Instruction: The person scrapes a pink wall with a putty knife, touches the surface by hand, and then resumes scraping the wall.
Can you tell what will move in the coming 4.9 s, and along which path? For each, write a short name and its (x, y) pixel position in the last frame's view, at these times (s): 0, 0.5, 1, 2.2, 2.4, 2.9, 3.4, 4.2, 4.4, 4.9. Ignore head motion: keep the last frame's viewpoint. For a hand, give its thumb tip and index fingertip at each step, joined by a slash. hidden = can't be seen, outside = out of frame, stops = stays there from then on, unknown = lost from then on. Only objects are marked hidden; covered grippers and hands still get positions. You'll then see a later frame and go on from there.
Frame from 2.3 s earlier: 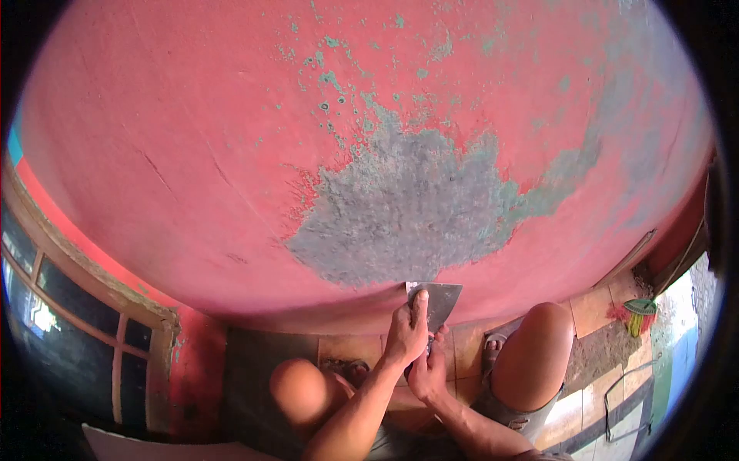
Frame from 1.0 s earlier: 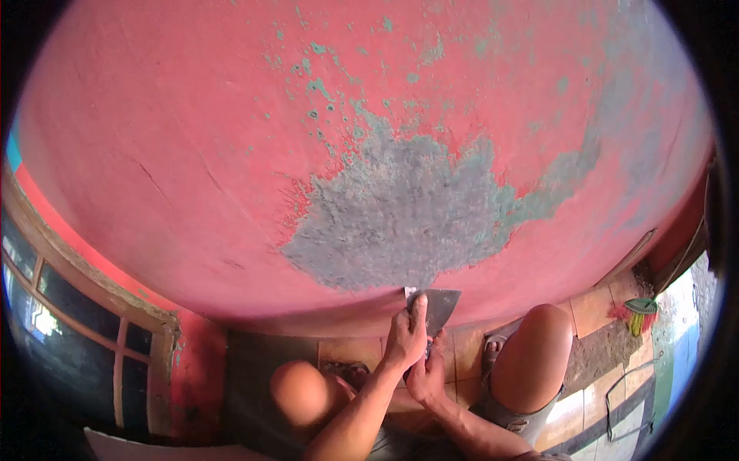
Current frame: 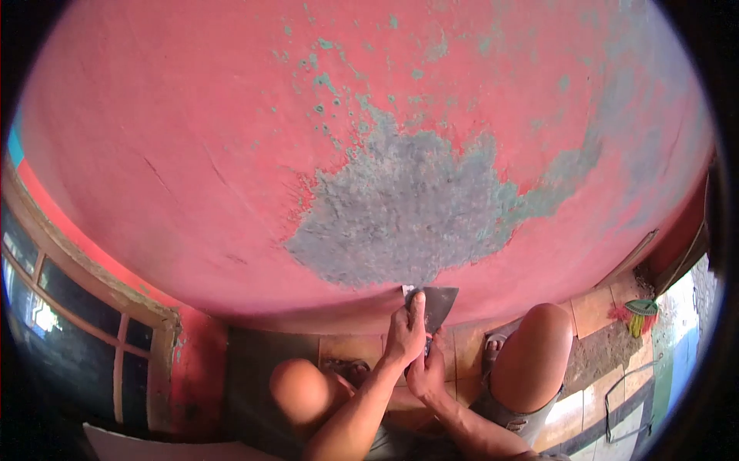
left hand: (419, 297)/(430, 317) (419, 295)/(431, 317) (416, 290)/(431, 317) (416, 294)/(425, 322) (416, 289)/(425, 319) (414, 298)/(418, 324) (417, 299)/(417, 326) (418, 294)/(424, 318) (417, 294)/(422, 318) (419, 298)/(421, 324)

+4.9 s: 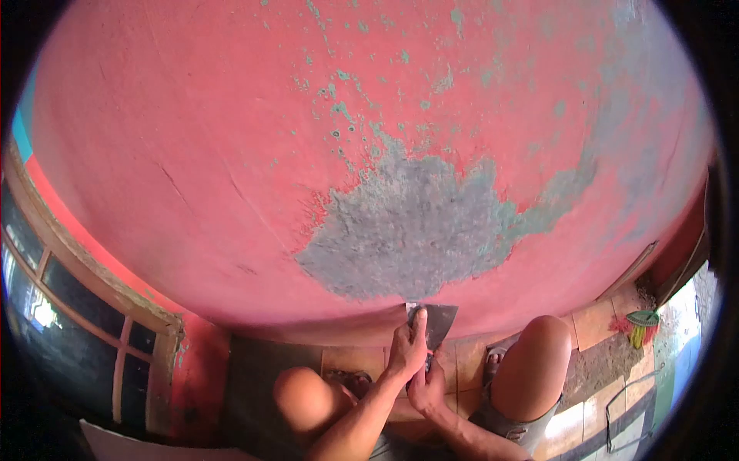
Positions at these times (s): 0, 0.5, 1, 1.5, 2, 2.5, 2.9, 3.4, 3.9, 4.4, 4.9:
left hand: (422, 310)/(423, 336) (420, 309)/(430, 329) (420, 309)/(427, 334) (423, 306)/(429, 333) (424, 303)/(436, 328) (425, 305)/(437, 328) (423, 307)/(435, 325) (422, 308)/(427, 331) stops

